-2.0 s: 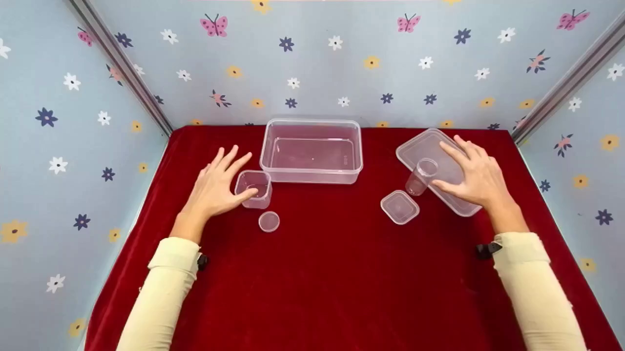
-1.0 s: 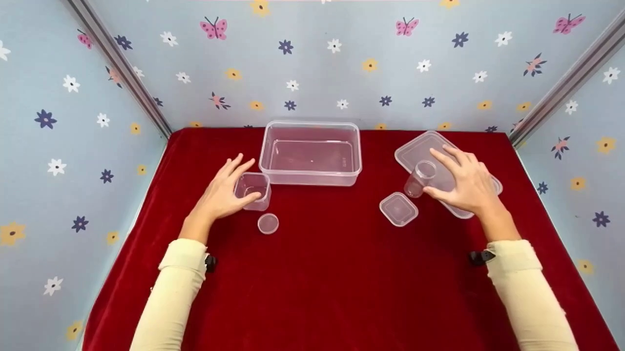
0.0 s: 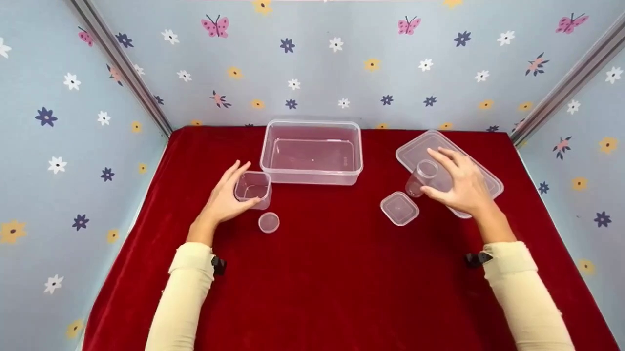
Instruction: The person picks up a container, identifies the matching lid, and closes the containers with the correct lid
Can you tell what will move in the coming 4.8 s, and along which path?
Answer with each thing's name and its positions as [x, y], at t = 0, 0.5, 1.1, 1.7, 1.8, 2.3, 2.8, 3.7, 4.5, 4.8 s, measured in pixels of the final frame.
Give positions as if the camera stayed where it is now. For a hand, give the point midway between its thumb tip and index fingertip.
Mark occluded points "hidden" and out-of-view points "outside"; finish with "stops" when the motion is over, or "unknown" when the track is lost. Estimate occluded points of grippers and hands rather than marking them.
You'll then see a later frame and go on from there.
right hand: [418, 166] [419, 167] [418, 168] [417, 167] [415, 167] [413, 167] [415, 163] [412, 166] [406, 171] [404, 173]

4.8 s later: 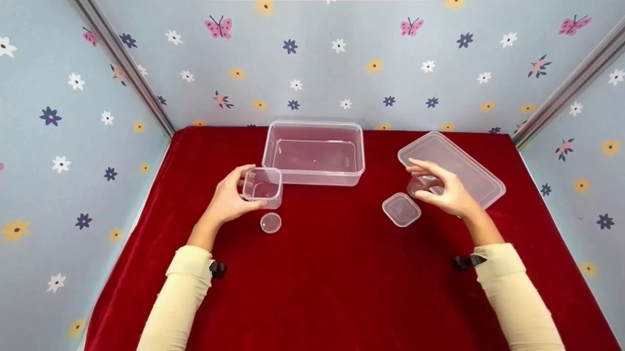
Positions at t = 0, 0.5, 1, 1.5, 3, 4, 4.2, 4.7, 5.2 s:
small clear square container: [263, 187] [275, 187] [286, 187] [298, 191] [324, 201] [333, 213] stops
left hand: [254, 180] [266, 180] [278, 179] [289, 184] [315, 193] [325, 206] stops
right hand: [406, 174] [399, 178] [395, 183] [390, 187] [385, 204] [387, 208] stops

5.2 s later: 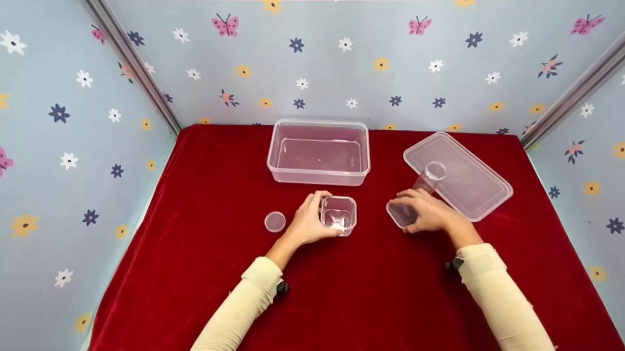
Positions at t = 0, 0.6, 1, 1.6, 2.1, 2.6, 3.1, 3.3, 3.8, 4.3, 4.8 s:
small clear square lid: [403, 213] [400, 214] [399, 214] [402, 208] [405, 200] [408, 189] [408, 182] [408, 181] [408, 182] [403, 182] [394, 185]
left hand: [329, 210] [329, 210] [329, 209] [325, 205] [319, 201] [311, 198] [309, 195] stops
right hand: [390, 212] [390, 212] [389, 212] [390, 207] [393, 200] [396, 188] [395, 179] [397, 176] [396, 177] [392, 178] [385, 180]

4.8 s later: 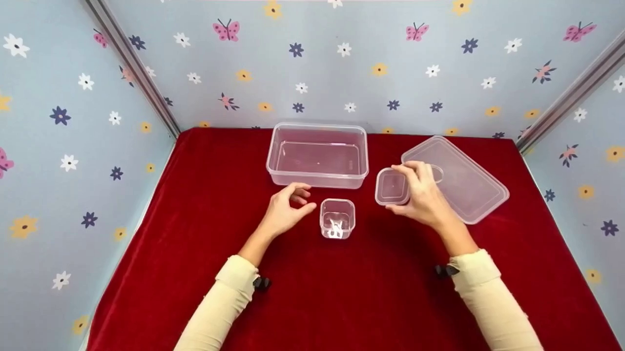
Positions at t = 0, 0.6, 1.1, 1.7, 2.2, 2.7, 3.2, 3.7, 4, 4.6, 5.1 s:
small clear square lid: [393, 187] [387, 187] [380, 186] [371, 189] [365, 190] [361, 191] [357, 192] [351, 192] [346, 191] [346, 191] [351, 195]
left hand: [306, 193] [314, 188] [327, 186] [336, 185] [340, 186] [340, 185] [338, 186] [331, 185] [326, 186] stops
right hand: [383, 182] [378, 183] [372, 182] [362, 184] [357, 185] [352, 186] [349, 188] [356, 187] [359, 187] [363, 180] [357, 186]

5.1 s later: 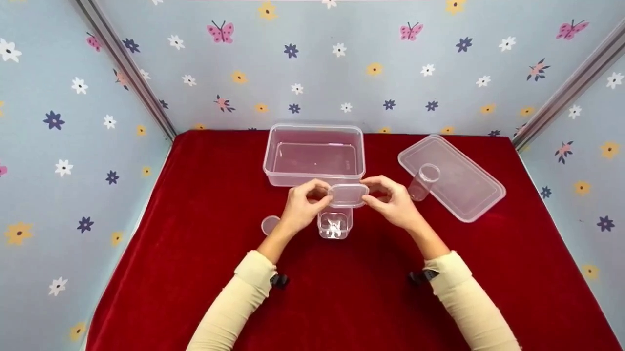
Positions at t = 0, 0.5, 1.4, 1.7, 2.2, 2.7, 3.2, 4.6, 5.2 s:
small clear square lid: [348, 195] [349, 196] [352, 190] [351, 191] [349, 193] [342, 188] [343, 187] [339, 194] [336, 207]
left hand: [325, 190] [327, 191] [323, 184] [326, 182] [330, 188] [322, 184] [324, 183] [322, 194] [320, 205]
right hand: [354, 187] [356, 191] [360, 187] [358, 187] [353, 189] [356, 184] [353, 179] [344, 195] [339, 207]

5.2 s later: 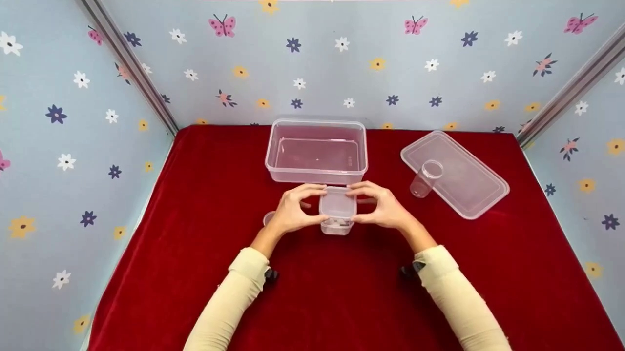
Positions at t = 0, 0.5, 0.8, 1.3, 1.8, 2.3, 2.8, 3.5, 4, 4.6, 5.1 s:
left hand: [322, 201] [320, 207] [319, 208] [319, 209] [319, 210] [314, 191] [312, 189] [317, 195] stops

